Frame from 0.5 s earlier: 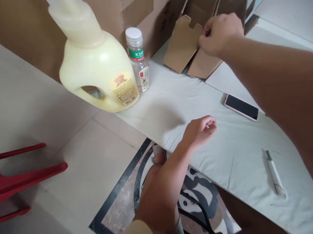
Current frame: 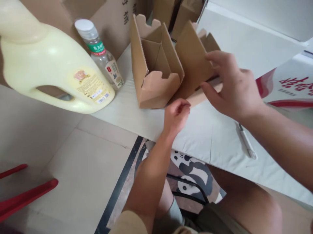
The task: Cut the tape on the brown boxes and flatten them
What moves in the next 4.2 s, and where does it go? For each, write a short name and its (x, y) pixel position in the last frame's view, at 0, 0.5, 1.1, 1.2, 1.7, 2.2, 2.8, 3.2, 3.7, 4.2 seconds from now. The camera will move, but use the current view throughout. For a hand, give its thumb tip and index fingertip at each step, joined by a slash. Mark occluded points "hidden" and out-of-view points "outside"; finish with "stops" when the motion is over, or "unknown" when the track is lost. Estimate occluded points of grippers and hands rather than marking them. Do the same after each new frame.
small brown cardboard box with taped bottom: (198, 65) (274, 138) outside outside outside (305, 134) (286, 135) (282, 134) (286, 134) (289, 135)
open brown cardboard box with notched flaps: (156, 65) (148, 64) stops
left hand: (186, 107)/(189, 109) (220, 109)/(222, 103) (229, 111)/(223, 94) (231, 112)/(224, 93) (234, 111)/(229, 115) (237, 112)/(226, 102) (229, 112)/(228, 103) (222, 111)/(228, 106) (223, 110)/(225, 106) (220, 110)/(225, 106)
right hand: (207, 85)/(201, 60) (276, 181)/(297, 174) (282, 160)/(280, 150) (289, 166)/(277, 157) (293, 167)/(274, 159) (275, 154)/(308, 141) (276, 156)/(272, 147) (274, 155)/(270, 148) (280, 155)/(272, 148) (281, 155)/(274, 148)

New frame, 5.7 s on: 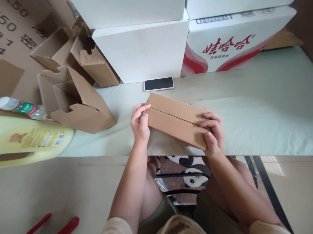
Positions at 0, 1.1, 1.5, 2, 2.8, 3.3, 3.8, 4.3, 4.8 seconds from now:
small brown cardboard box with taped bottom: (177, 120) (177, 120) (177, 120) (177, 120) (176, 120) (177, 120) (169, 103) (173, 105) (187, 109)
left hand: (144, 114)/(150, 107) (145, 114)/(149, 107) (145, 114)/(150, 107) (145, 113)/(149, 107) (145, 114)/(146, 106) (142, 114)/(147, 105) (131, 109)/(135, 106) (145, 110)/(158, 111) (170, 121)/(171, 127)
right hand: (206, 132)/(198, 127) (205, 134)/(198, 128) (205, 134)/(198, 128) (205, 134)/(197, 128) (206, 134)/(197, 128) (212, 133)/(203, 121) (193, 135)/(187, 116) (196, 142)/(198, 117) (206, 127)/(199, 118)

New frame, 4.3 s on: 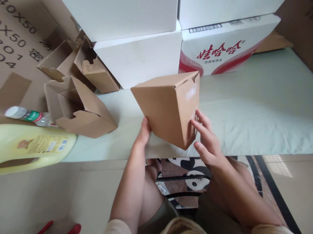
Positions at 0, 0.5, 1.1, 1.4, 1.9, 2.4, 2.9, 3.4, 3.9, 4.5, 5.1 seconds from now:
small brown cardboard box with taped bottom: (170, 109) (183, 112) (166, 137) (166, 137) (168, 137) stops
white utility knife: (204, 127) (204, 127) (204, 127) (196, 120) (207, 126) (234, 151) (191, 160) (197, 164) (216, 179) (221, 180) (224, 179)
left hand: (144, 114)/(157, 115) (168, 124)/(169, 129) (141, 116)/(140, 111) (141, 117)/(140, 111) (142, 117)/(141, 111) (145, 116)/(144, 111) (147, 117)/(147, 111) stops
right hand: (192, 143)/(192, 120) (202, 129)/(194, 121) (195, 125)/(190, 119) (198, 126)/(197, 119) (203, 124)/(201, 117) (235, 149)/(218, 138) (175, 155)/(170, 137) (181, 154)/(175, 144) (202, 166)/(188, 163) (203, 167)/(190, 164) (204, 166)/(192, 166)

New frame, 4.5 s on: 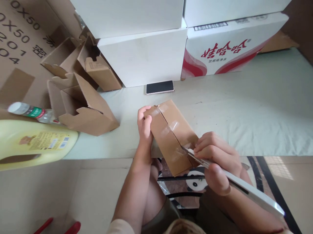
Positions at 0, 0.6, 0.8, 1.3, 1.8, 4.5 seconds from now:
white utility knife: (231, 179) (233, 178) (234, 178) (234, 177) (235, 176) (245, 192)
left hand: (150, 115)/(149, 109) (151, 115)/(149, 109) (151, 115)/(149, 109) (150, 115)/(149, 109) (151, 115)/(149, 110) (151, 113)/(145, 115)
right hand: (211, 166)/(196, 163) (211, 164)/(198, 164) (210, 162)/(199, 165) (209, 161)/(199, 164) (208, 161)/(200, 164) (225, 172)/(221, 174)

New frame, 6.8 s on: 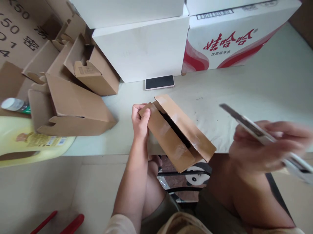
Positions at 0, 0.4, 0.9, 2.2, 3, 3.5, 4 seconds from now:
small brown cardboard box with taped bottom: (177, 133) (177, 133) (176, 134) (176, 135) (176, 135) (157, 126) (177, 105)
white utility knife: (264, 138) (227, 133) (212, 131) (207, 127) (201, 119) (198, 116) hidden
right hand: (270, 140)/(241, 126) (211, 123)/(208, 122) (195, 122)/(197, 121) (196, 120)/(197, 118) (192, 133)/(199, 114) (196, 131)/(191, 138) (188, 130)/(192, 120)

